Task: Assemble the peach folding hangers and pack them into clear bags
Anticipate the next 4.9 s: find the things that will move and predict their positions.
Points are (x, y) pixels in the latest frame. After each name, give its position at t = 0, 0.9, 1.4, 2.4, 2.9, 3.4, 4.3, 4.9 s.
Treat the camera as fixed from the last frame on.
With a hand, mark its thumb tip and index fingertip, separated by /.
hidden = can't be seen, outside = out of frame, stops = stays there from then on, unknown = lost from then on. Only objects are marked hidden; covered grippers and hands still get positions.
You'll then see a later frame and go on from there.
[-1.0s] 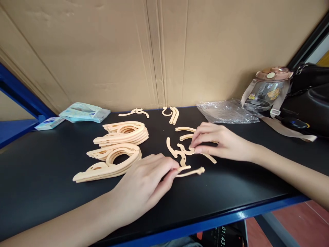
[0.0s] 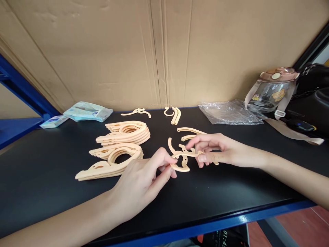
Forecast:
peach hanger hook: (182, 155) (198, 118) (195, 122) (174, 139) (191, 124) (180, 133) (182, 136) (190, 139)
peach curved hanger arm: (189, 137) (189, 137) (195, 137) (194, 195) (169, 190) (178, 173) (172, 181) (177, 184)
left hand: (169, 166)/(173, 169) (171, 165)/(172, 135) (171, 168)/(176, 140) (184, 162)/(190, 170) (183, 167)/(183, 186) (183, 170)/(176, 188) (180, 183)/(179, 186) (182, 186)/(178, 193)
right hand: (197, 159)/(188, 153) (205, 129)/(191, 128) (200, 138)/(189, 135) (195, 149)/(177, 145) (188, 153)/(188, 154) (197, 143)/(179, 143) (193, 163)/(177, 143) (194, 161)/(176, 135)

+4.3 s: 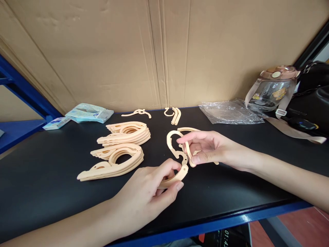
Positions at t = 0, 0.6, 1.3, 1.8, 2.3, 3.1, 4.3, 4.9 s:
peach hanger hook: (181, 136) (190, 139) (190, 148) (195, 146) (192, 139) (182, 143) (178, 151) (178, 147)
peach curved hanger arm: (172, 181) (177, 183) (183, 182) (183, 179) (176, 171) (153, 198) (148, 197) (148, 205)
peach curved hanger arm: (191, 129) (191, 129) (191, 129) (191, 129) (193, 131) (195, 133) (190, 162) (190, 167)
left hand: (180, 182)/(179, 185) (182, 186)/(178, 193) (182, 185)/(182, 194) (182, 182)/(180, 189) (178, 173)/(186, 158) (181, 168)/(176, 176) (177, 155)/(184, 167) (182, 166)/(182, 173)
right hand: (193, 163)/(176, 143) (193, 161)/(175, 135) (194, 171)/(174, 141) (193, 169)/(180, 142) (193, 150)/(189, 112) (193, 133)/(192, 134) (187, 167)/(183, 160) (188, 174)/(187, 166)

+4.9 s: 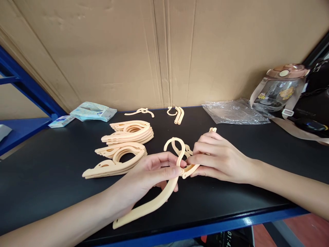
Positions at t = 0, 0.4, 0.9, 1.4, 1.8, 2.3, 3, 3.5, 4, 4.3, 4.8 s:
peach hanger hook: (182, 147) (177, 144) (179, 113) (174, 124) (179, 146) (185, 146) (198, 137) (197, 136) (195, 135) (194, 135) (190, 131)
peach curved hanger arm: (153, 204) (152, 202) (173, 163) (175, 163) (187, 173) (195, 164) (204, 145) (205, 146) (204, 148) (205, 149) (202, 161)
peach curved hanger arm: (194, 167) (193, 168) (199, 136) (200, 127) (173, 143) (182, 138) (193, 133) (189, 135) (189, 134) (192, 132) (195, 130)
peach hanger end clip piece: (177, 150) (177, 150) (177, 150) (177, 150) (177, 150) (177, 150) (182, 153) (181, 162) (174, 183) (178, 173) (179, 174)
left hand: (187, 166)/(186, 173) (185, 166)/(180, 173) (185, 171)/(187, 156) (181, 167)/(176, 140) (176, 181)/(194, 157) (182, 184)/(199, 165) (182, 180)/(190, 163) (173, 169)/(187, 166) (181, 181)/(187, 173) (175, 177)/(184, 178) (176, 170)/(181, 172)
right hand: (193, 175)/(190, 166) (190, 177)/(192, 167) (194, 142)/(194, 141) (198, 133)/(195, 118) (196, 134)/(191, 131) (196, 138)/(193, 140) (203, 129)/(199, 126) (197, 152)/(191, 149) (198, 156)/(197, 157) (198, 159)/(195, 158) (201, 175)/(191, 173)

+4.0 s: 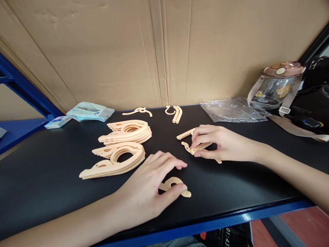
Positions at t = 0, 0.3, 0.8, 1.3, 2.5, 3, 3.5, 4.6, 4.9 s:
peach hanger hook: (193, 134) (192, 133) (188, 130) (190, 131) (195, 135) (193, 140) (186, 134) (182, 137) (182, 138)
peach curved hanger arm: (202, 146) (202, 147) (199, 159) (201, 167) (190, 178) (191, 182) (198, 171) (181, 182) (184, 177)
peach curved hanger arm: (187, 133) (190, 130) (193, 128) (194, 130) (203, 132) (198, 134) (188, 128) (186, 134) (187, 134)
peach hanger end clip piece: (172, 182) (176, 172) (177, 172) (177, 172) (181, 183) (181, 190) (177, 182) (174, 176) (174, 165)
left hand: (179, 180)/(185, 172) (173, 176)/(182, 176) (174, 169)/(179, 171) (176, 173)/(169, 187) (177, 185)/(173, 193) (179, 191)/(171, 197) (161, 175)/(179, 176) (180, 187)/(187, 175) (175, 183)/(191, 180)
right hand: (196, 154)/(195, 155) (195, 157)/(192, 156) (199, 173)/(189, 171) (201, 183)/(190, 180) (193, 190)/(186, 186) (191, 195)/(187, 193) (195, 145)/(192, 137) (191, 148)/(186, 135) (200, 144)/(185, 146)

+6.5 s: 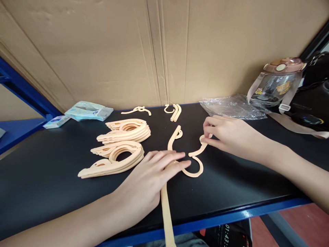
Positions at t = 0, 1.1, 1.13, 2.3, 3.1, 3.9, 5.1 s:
peach hanger hook: (195, 174) (180, 165) (180, 165) (185, 158) (178, 150) (173, 151) (166, 149)
peach curved hanger arm: (171, 141) (178, 151) (178, 151) (173, 143) (167, 140) (161, 141) (158, 139)
peach curved hanger arm: (166, 209) (185, 176) (185, 176) (200, 188) (190, 176) (186, 183) (177, 169)
peach hanger end clip piece: (178, 134) (186, 155) (186, 156) (180, 142) (177, 137) (174, 137) (172, 136)
peach hanger end clip piece: (203, 143) (221, 156) (221, 156) (212, 142) (221, 156) (213, 154) (202, 166)
left hand: (158, 172)/(189, 164) (174, 178)/(171, 179) (174, 178)/(173, 177) (180, 174)/(179, 153) (182, 181)/(180, 167) (182, 185)/(189, 187) (183, 174)/(187, 176)
right hand: (203, 138)/(205, 140) (206, 141)/(200, 134) (206, 141)/(201, 136) (202, 200)/(195, 190) (211, 146)/(221, 147) (207, 160)/(210, 163) (196, 161)/(207, 175)

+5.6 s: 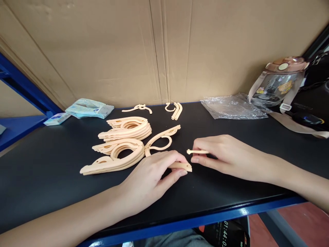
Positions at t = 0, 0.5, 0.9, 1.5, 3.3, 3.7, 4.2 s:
peach hanger hook: (167, 146) (166, 143) (168, 142) (172, 149) (200, 150) (197, 156) (190, 160)
peach curved hanger arm: (159, 136) (154, 133) (155, 131) (154, 135) (186, 164) (188, 175) (193, 186)
peach curved hanger arm: (177, 165) (176, 164) (179, 165) (182, 174) (214, 156) (208, 164) (198, 156)
peach hanger end clip piece: (172, 132) (162, 125) (162, 123) (163, 127) (179, 147) (179, 154) (181, 178)
peach hanger end clip piece: (199, 152) (203, 164) (203, 168) (202, 183) (207, 142) (190, 146) (179, 163)
left hand: (185, 170)/(188, 170) (185, 167)/(188, 167) (185, 167)/(197, 160) (190, 177)/(196, 170) (172, 162)/(178, 141) (176, 163)/(180, 140) (195, 203)/(185, 146)
right hand: (195, 158)/(206, 163) (198, 168)/(207, 174) (197, 171)/(203, 182) (193, 189)/(200, 183) (212, 143)/(203, 146) (201, 153)/(195, 148) (199, 152)/(191, 144)

